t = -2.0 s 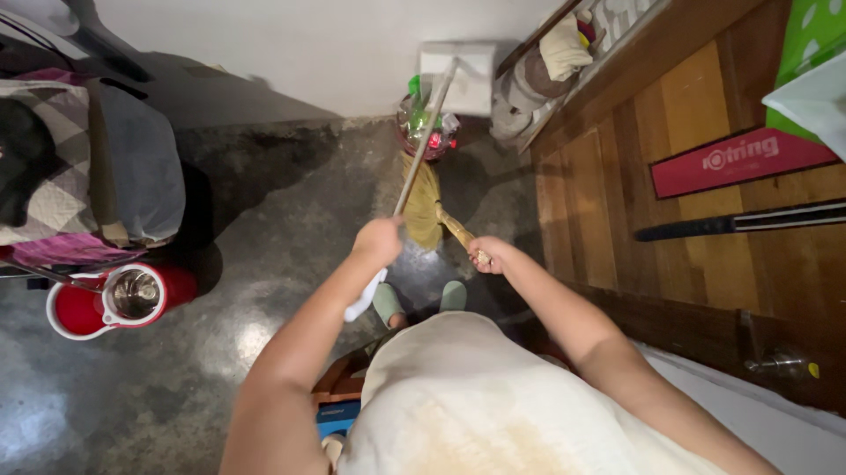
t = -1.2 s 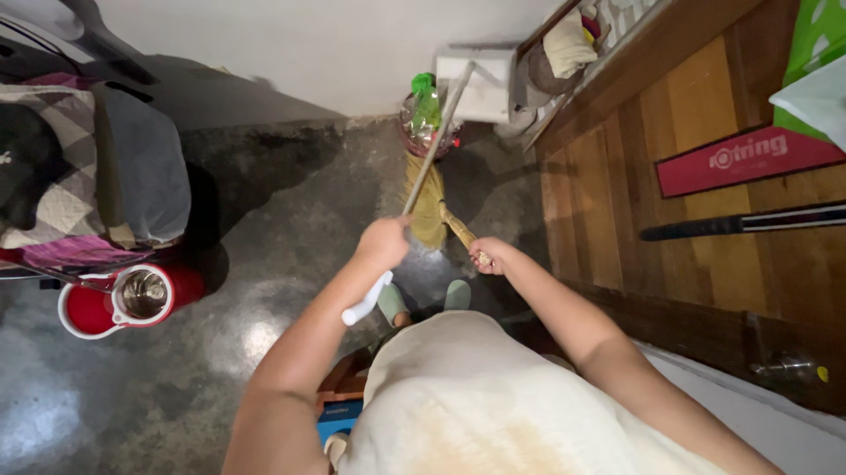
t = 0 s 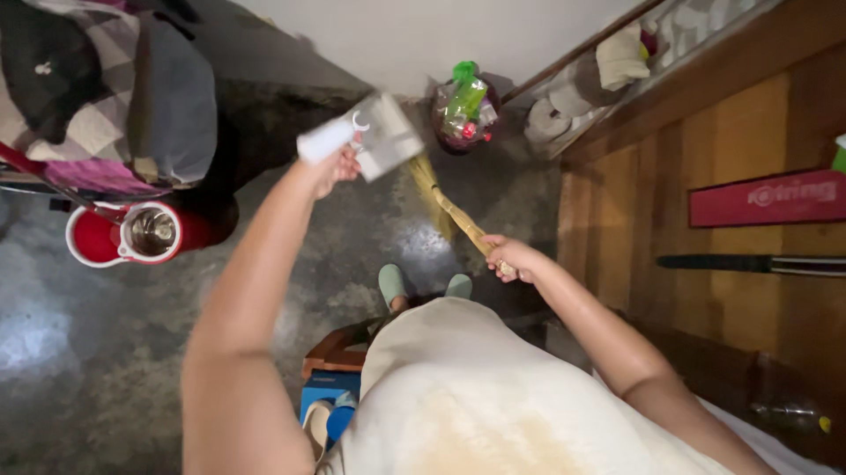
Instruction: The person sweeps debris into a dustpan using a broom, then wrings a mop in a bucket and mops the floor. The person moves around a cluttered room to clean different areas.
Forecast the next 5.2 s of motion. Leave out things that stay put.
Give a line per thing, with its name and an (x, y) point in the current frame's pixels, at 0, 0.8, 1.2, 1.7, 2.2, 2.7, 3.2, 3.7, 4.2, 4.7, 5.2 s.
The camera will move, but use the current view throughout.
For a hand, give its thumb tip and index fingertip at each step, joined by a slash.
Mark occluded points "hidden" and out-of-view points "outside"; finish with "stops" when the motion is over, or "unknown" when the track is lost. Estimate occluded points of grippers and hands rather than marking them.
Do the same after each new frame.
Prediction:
white long-handled dustpan: (381, 137) (357, 204) (373, 136) (443, 34) (498, 19) (477, 30) (483, 11) outside outside outside outside
straw broom: (440, 201) (412, 202) (405, 142) (452, 64) (495, 21) outside outside outside outside outside outside
left hand: (353, 136)/(358, 142) (333, 116)/(330, 108) (375, 40)/(367, 41) outside outside outside outside outside outside outside outside
right hand: (490, 260)/(481, 241) (483, 187)/(480, 183) (473, 137)/(479, 122) (514, 40)/(521, 23) (531, 20)/(543, 5) outside outside outside outside outside outside

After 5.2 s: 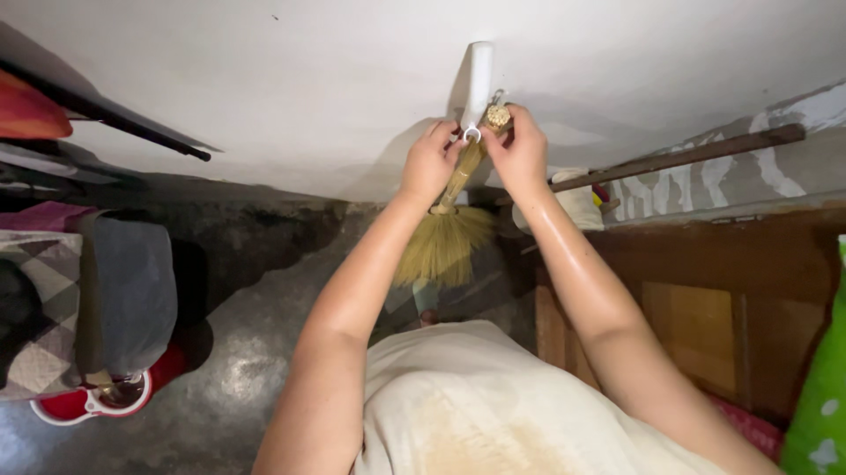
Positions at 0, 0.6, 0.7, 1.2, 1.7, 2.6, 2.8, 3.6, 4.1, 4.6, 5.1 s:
white long-handled dustpan: (472, 127) (495, 119) (495, 119) (495, 119) hidden hidden hidden hidden hidden hidden hidden
straw broom: (447, 205) (321, 312) stops
red and white mop bucket: (99, 396) (99, 396) (99, 396) (99, 396) (99, 396) (99, 396) (99, 396) (99, 396) (99, 396) (99, 396) (217, 364)
left hand: (465, 139)/(458, 121) (433, 173)/(422, 144) (435, 216)/(429, 188) (205, 363)/(160, 357) outside outside outside outside outside outside outside/(103, 462)
right hand: (483, 125)/(501, 105) (496, 158)/(497, 157) (458, 180)/(444, 189) (178, 336)/(173, 354) (38, 446)/(37, 437) outside outside outside outside outside outside

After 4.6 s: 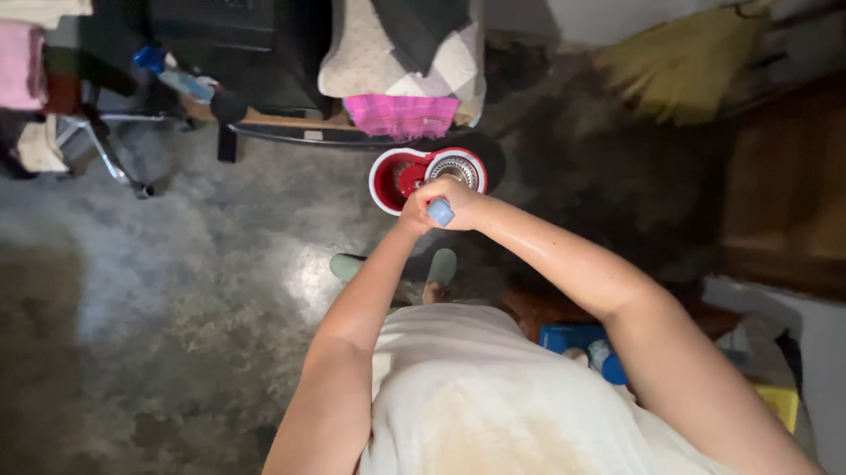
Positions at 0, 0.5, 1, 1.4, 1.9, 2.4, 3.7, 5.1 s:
red-handled spin mop: (434, 205) (471, 201) (512, 204) (571, 205) (598, 238) (566, 228) (578, 188) (529, 133)
red and white mop bucket: (426, 175) (503, 167) (578, 175) (634, 177) (646, 160) (652, 148) (629, 136) (536, 94)
left hand: (448, 210)/(448, 196) (500, 197)/(504, 180) (553, 206)/(559, 190) (598, 210)/(602, 203) (617, 223)/(620, 221) (593, 221)/(588, 214) (609, 171)/(604, 171) (544, 121)/(548, 102)
right hand: (422, 218)/(429, 212) (488, 210)/(495, 202) (557, 205)/(564, 202) (615, 189)/(625, 192) (640, 198)/(652, 204) (649, 205)/(671, 213) (679, 182)/(712, 182) (610, 92)/(628, 78)

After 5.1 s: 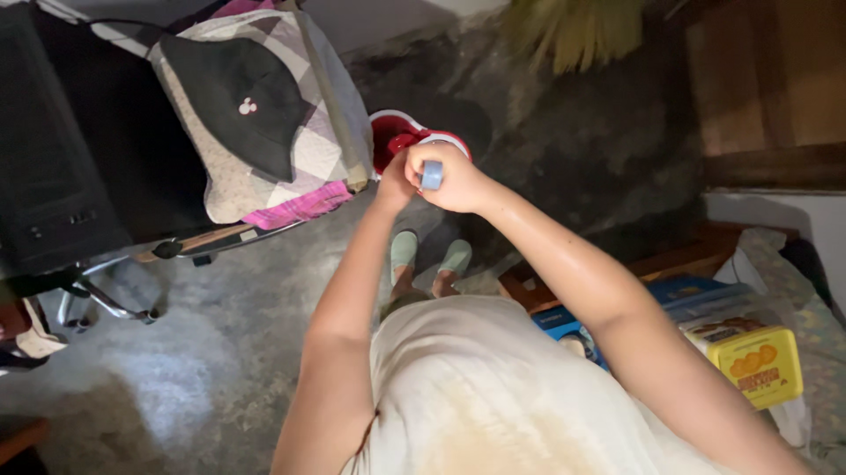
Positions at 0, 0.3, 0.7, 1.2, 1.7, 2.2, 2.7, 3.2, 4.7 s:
red-handled spin mop: (428, 172) (377, 171) (381, 135) (377, 157) (395, 180) (421, 185) (437, 150) (434, 179) (436, 169)
left hand: (425, 171)/(421, 152) (384, 190)/(375, 170) (369, 176)/(363, 159) (383, 173)/(379, 153) (409, 183)/(407, 174) (431, 190)/(431, 179) (433, 162)/(435, 146) (428, 180)/(433, 166) (440, 176)/(448, 163)
right hand: (423, 186)/(428, 176) (386, 185)/(370, 179) (391, 141)/(393, 122) (372, 180)/(359, 171) (390, 199)/(383, 191) (420, 208)/(415, 198) (416, 152)/(435, 137) (441, 198)/(420, 164) (425, 181)/(418, 157)

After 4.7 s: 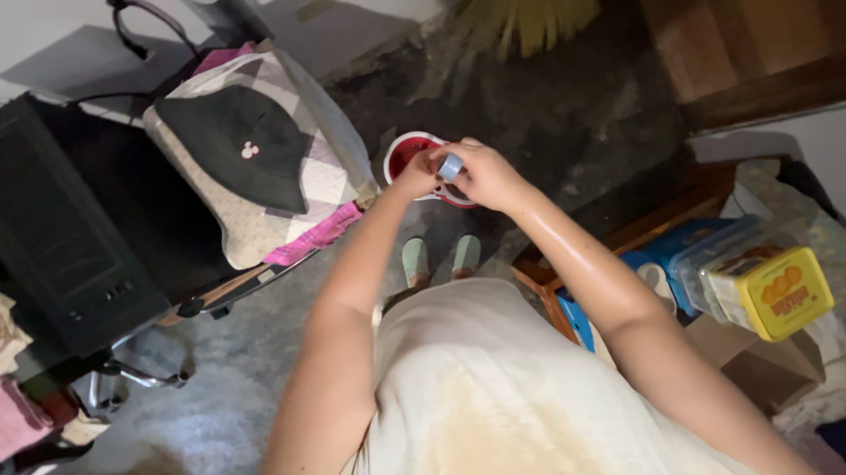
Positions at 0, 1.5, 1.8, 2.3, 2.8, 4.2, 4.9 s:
red-handled spin mop: (447, 168) (455, 146) (468, 141) (489, 137) (560, 143) (528, 140) (593, 164)
left hand: (447, 175)/(451, 161) (465, 165)/(459, 132) (465, 166)/(468, 132) (398, 195)/(393, 182) (429, 191)/(426, 181) (494, 173)/(494, 147) (459, 209)/(457, 196)
right hand: (446, 180)/(435, 158) (441, 164)/(437, 153) (444, 154)/(445, 143) (461, 152)/(465, 143) (526, 151)/(531, 144) (517, 157)/(518, 148) (565, 156)/(585, 156)

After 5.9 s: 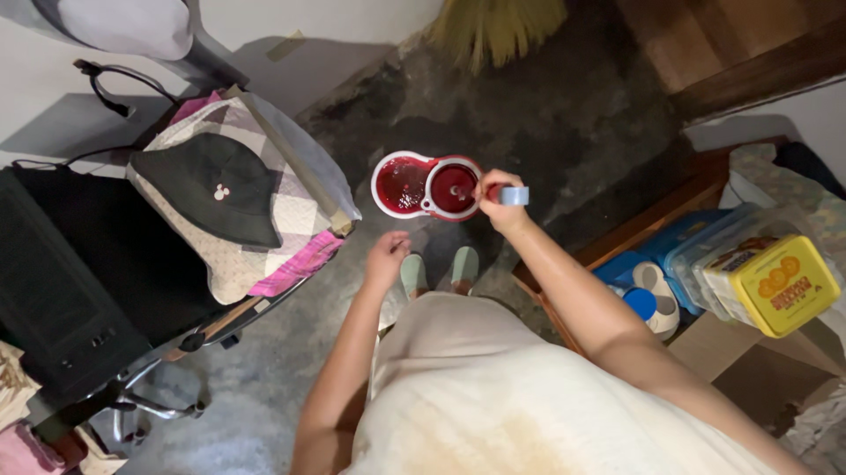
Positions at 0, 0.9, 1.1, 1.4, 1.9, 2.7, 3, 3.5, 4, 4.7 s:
red-handled spin mop: (492, 194) (511, 189) (496, 202) (487, 214) (493, 183) (486, 181) (497, 171) (486, 178) (496, 195) (480, 187)
left hand: (407, 243)/(405, 235) (411, 229)/(410, 221) (405, 231)/(404, 223) (399, 247)/(397, 239) (400, 250)/(399, 242) (399, 262)/(397, 254) (395, 266)/(394, 257) (413, 260)/(418, 253) (419, 229)/(426, 225) (402, 213)/(406, 215)
right hand: (480, 194)/(486, 194) (502, 175)/(515, 180) (483, 195)/(491, 200) (476, 213)/(480, 214) (484, 181)/(498, 180) (469, 184)/(476, 179) (498, 162)/(509, 156) (477, 176)/(483, 177) (480, 189)/(486, 189) (463, 189)/(466, 185)

